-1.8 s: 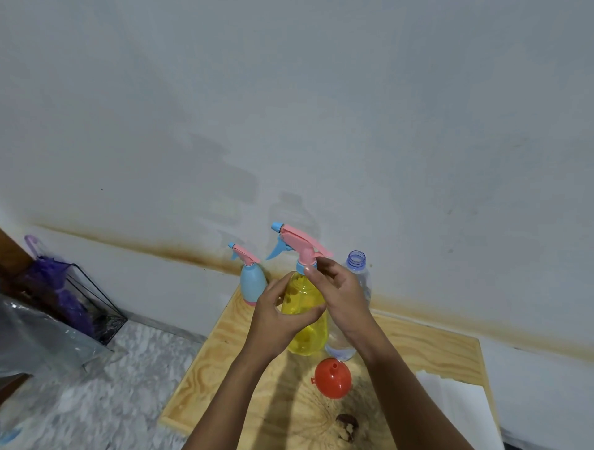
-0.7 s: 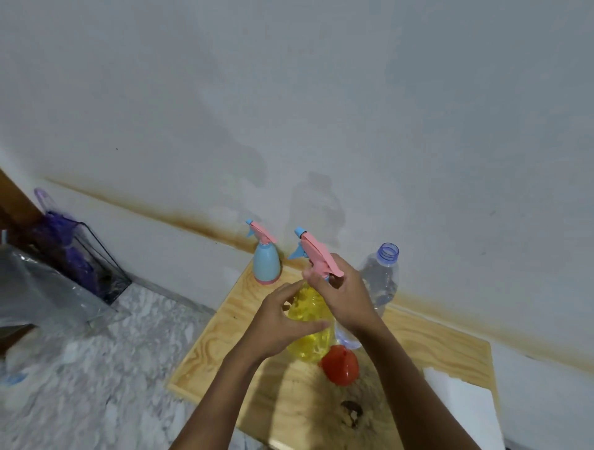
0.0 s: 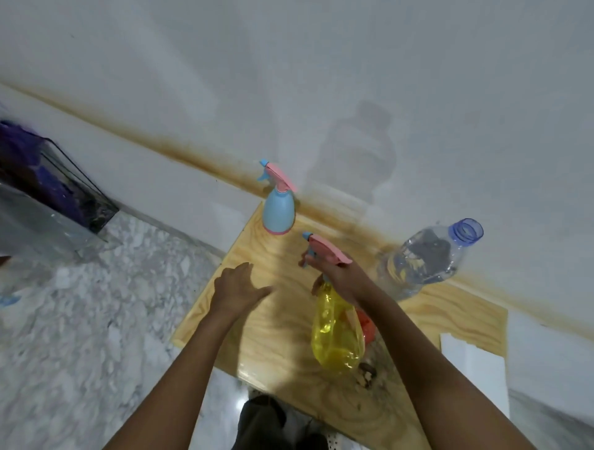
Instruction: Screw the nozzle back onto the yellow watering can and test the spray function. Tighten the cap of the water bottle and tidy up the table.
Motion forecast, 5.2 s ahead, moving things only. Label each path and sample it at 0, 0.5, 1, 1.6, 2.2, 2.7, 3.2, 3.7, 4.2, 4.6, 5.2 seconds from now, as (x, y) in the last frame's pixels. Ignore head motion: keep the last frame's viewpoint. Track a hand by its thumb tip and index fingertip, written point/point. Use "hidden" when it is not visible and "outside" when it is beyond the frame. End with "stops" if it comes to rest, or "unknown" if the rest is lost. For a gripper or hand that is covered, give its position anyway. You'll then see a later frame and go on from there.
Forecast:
yellow spray bottle with pink nozzle: (335, 317) (335, 314) (341, 316) (341, 317) (325, 282) (320, 226) (325, 222) (331, 228) stops
clear plastic water bottle: (424, 260) (424, 260) (424, 260) (424, 260) (424, 260) (424, 260) (424, 260) (424, 260) (417, 274) stops
blue bottle cap: hidden hidden hidden hidden hidden hidden (410, 335) (414, 350) (416, 362) (452, 323) (494, 237)
left hand: (275, 287)/(249, 265) (270, 295)/(240, 266) (270, 295)/(239, 265) (269, 295)/(241, 267) (333, 305)/(319, 267) (327, 246)/(320, 221) (335, 238)/(324, 217) (401, 272)/(372, 237) (462, 269)/(433, 227) stops
right hand: (304, 257)/(300, 244) (290, 263)/(285, 252) (296, 267)/(293, 265) (296, 265)/(295, 260) (314, 252)/(316, 239) (327, 215)/(331, 210) (328, 233)/(340, 218) (415, 331)/(416, 322) (403, 356)/(417, 339) (434, 322)/(443, 308) (466, 232)/(459, 210)

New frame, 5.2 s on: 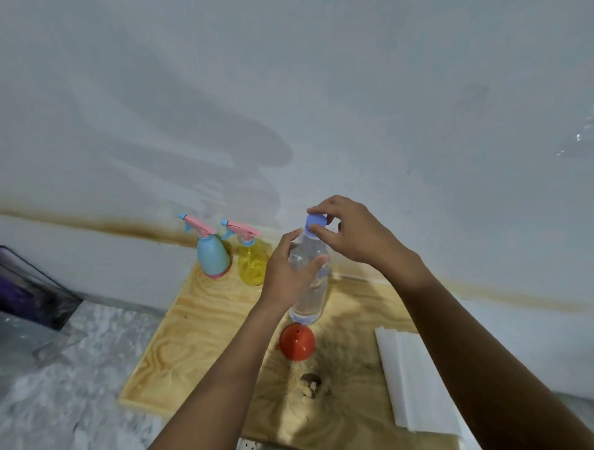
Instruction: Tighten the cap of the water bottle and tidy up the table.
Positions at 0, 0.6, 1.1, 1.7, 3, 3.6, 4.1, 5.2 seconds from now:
clear plastic water bottle: (311, 276) (312, 273) (311, 272) (312, 272) (309, 269) (325, 250) (325, 242) (321, 239)
blue bottle cap: (316, 223) (316, 224) (313, 223) (315, 222) (316, 226) (337, 205) (335, 201) (325, 192)
red plastic funnel: (297, 341) (297, 341) (297, 341) (297, 341) (300, 340) (282, 292) (288, 281) (289, 281)
left hand: (326, 255)/(304, 232) (326, 254)/(304, 231) (324, 253)/(301, 229) (324, 253)/(304, 230) (302, 334)/(297, 326) (279, 282)/(279, 277) (286, 274)/(285, 268) (379, 386)/(363, 347)
right hand: (311, 227)/(307, 212) (312, 225)/(308, 212) (307, 228)/(308, 215) (303, 224)/(307, 213) (293, 277)/(317, 242) (312, 243)/(333, 225) (309, 235)/(332, 215) (403, 377)/(411, 373)

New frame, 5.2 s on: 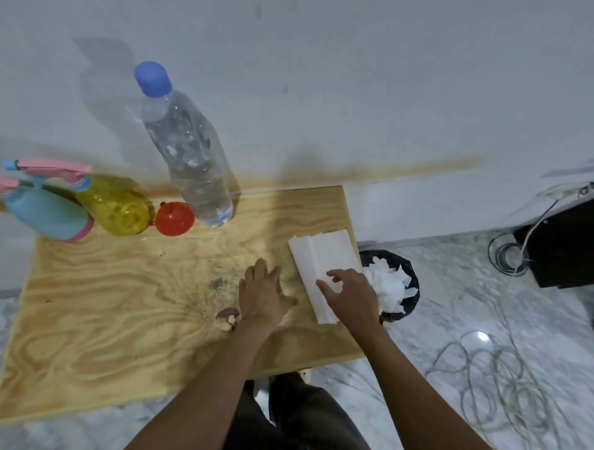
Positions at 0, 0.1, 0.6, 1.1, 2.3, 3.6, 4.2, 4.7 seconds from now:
white paper towel: (323, 263) (323, 263) (328, 259) (327, 258) (341, 248) (358, 249) (359, 248) (366, 244)
left hand: (298, 295)/(278, 263) (298, 296)/(278, 264) (299, 296)/(278, 265) (299, 298)/(278, 264) (298, 291)/(279, 264) (335, 316)/(329, 287) (326, 303)/(330, 267) (332, 279)/(336, 267)
right hand: (319, 280)/(327, 273) (310, 281)/(321, 274) (324, 270)/(321, 276) (336, 266)/(334, 267) (358, 247)/(350, 246) (378, 231)/(370, 233) (385, 230)/(375, 231) (387, 233)/(378, 234)

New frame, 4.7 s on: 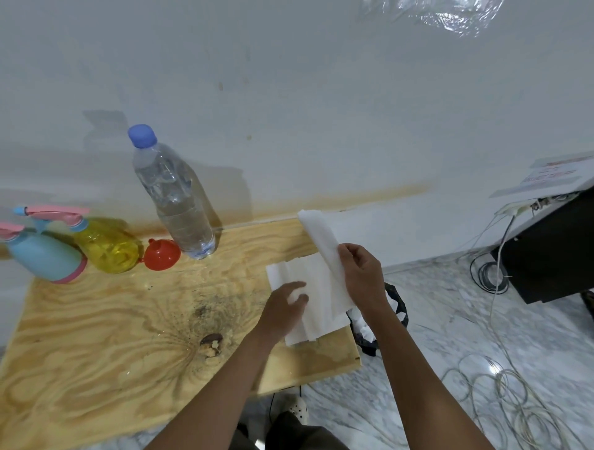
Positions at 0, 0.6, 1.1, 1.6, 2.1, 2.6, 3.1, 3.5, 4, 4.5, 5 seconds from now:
white paper towel: (325, 255) (294, 271) (287, 260) (286, 257) (255, 257) (239, 266) (215, 268) (135, 300) (58, 318) (70, 315) (48, 320)
left hand: (305, 294)/(308, 284) (286, 249)/(292, 243) (286, 243)/(289, 235) (277, 241)/(274, 220) (235, 236)/(237, 217) (231, 241)/(233, 219) (201, 243)/(197, 224) (101, 289)/(96, 283) (13, 349)/outside (40, 367)/(15, 345) (40, 365)/(14, 344)
right hand: (343, 245)/(336, 247) (320, 253)/(319, 241) (311, 244)/(298, 249) (306, 245)/(300, 245) (328, 253)/(325, 254) (302, 284)/(309, 276) (223, 256)/(221, 238) (148, 273)/(136, 273) (60, 315)/(65, 303) (61, 332)/(74, 313) (49, 331)/(46, 303)

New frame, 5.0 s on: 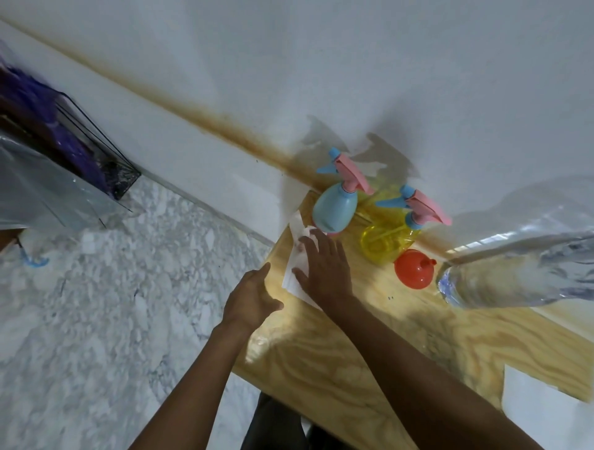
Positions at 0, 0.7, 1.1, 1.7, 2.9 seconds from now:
white paper towel: (300, 262) (298, 268) (294, 254) (305, 263) (576, 422)
left hand: (283, 302)/(267, 262) (283, 302)/(267, 261) (282, 302)/(267, 260) (288, 306)/(268, 262) (525, 405)/(509, 368)
right hand: (297, 273)/(304, 244) (291, 286)/(294, 259) (296, 261)/(286, 237) (307, 275)/(299, 251) (587, 419)/(580, 402)

